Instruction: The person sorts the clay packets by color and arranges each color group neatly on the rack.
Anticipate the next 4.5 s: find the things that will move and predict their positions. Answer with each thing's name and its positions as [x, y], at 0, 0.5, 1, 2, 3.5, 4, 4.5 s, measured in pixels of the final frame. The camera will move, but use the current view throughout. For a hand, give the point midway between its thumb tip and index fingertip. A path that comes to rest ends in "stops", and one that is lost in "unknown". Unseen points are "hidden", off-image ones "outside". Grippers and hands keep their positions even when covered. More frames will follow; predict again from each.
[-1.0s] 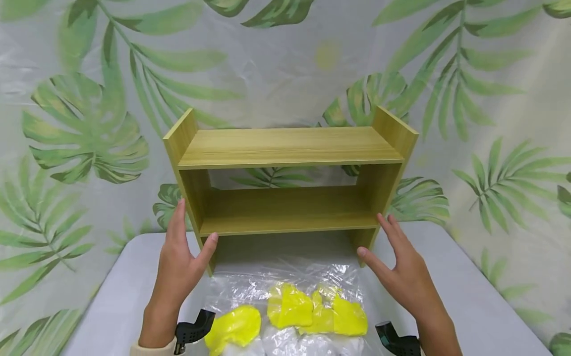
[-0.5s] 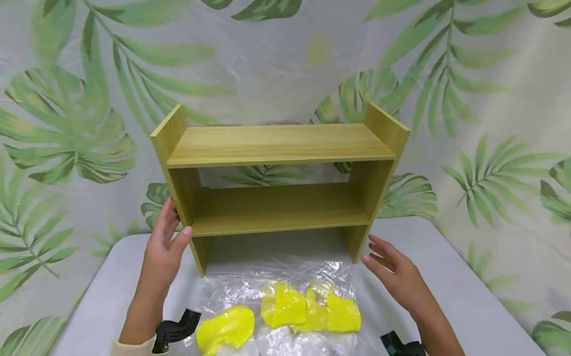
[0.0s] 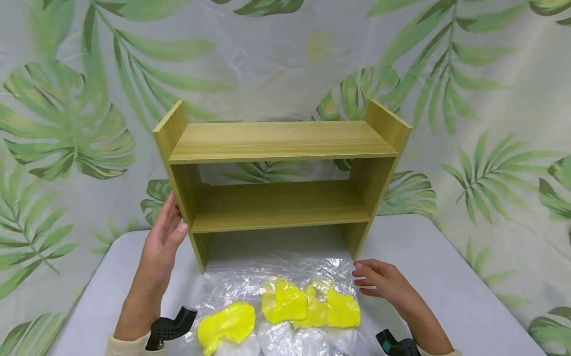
bag of ragged yellow clay: [332, 307] [332, 307] [332, 306] [338, 301] [362, 281] [365, 277] [372, 272]
right hand: [356, 263] [356, 279] [353, 297] [351, 291] [372, 273] [377, 270] [392, 263]

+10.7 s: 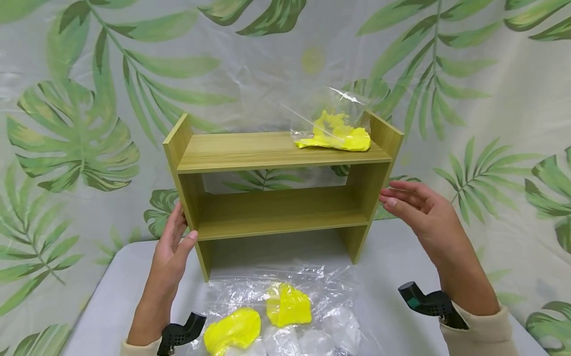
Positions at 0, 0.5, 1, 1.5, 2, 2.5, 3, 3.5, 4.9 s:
bag of roundish yellow clay: [289, 306] [289, 306] [289, 306] [289, 306] [289, 306] [289, 306] [289, 306] [287, 304] [310, 300]
right hand: [390, 194] [361, 232] [342, 261] [342, 282] [340, 292] [328, 293] [316, 294] [309, 291] [324, 293]

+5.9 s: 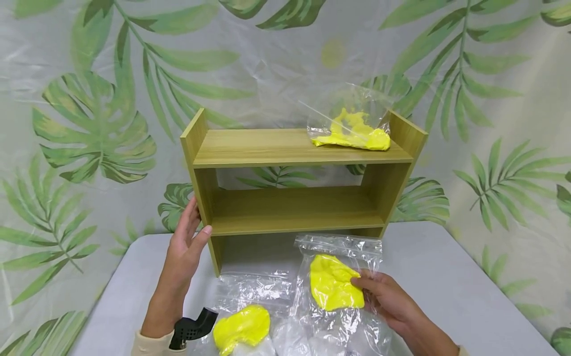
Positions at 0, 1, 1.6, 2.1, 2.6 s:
bag of roundish yellow clay: [335, 284] [328, 273] [333, 242] [335, 206] [329, 160]
right hand: [359, 281] [343, 262] [350, 231] [354, 198] [346, 151]

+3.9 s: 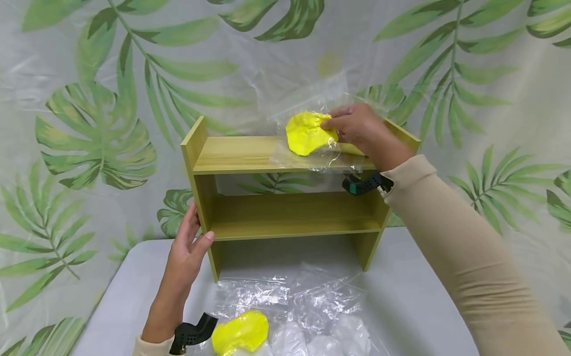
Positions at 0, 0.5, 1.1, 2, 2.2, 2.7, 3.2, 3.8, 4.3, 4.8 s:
right hand: [326, 123] [326, 133] [335, 124] [376, 141] [375, 161] [353, 216] [323, 268] [304, 311] [295, 323] [290, 320]

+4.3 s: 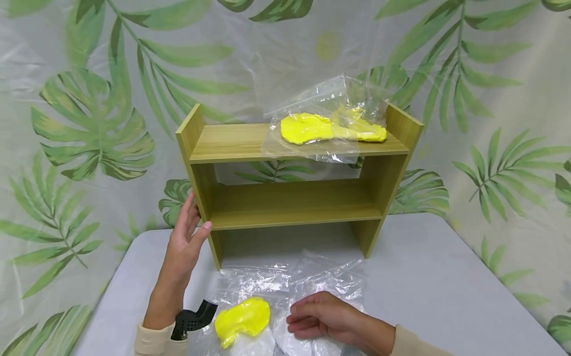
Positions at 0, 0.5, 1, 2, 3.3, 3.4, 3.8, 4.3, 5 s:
bag of oblong yellow clay: [243, 320] [243, 320] [242, 320] [267, 300] [292, 285] [295, 284] [301, 278] [306, 275] [302, 248]
right hand: [295, 310] [290, 307] [283, 308] [290, 292] [311, 272] [313, 272] [319, 266] [325, 262] [326, 233]

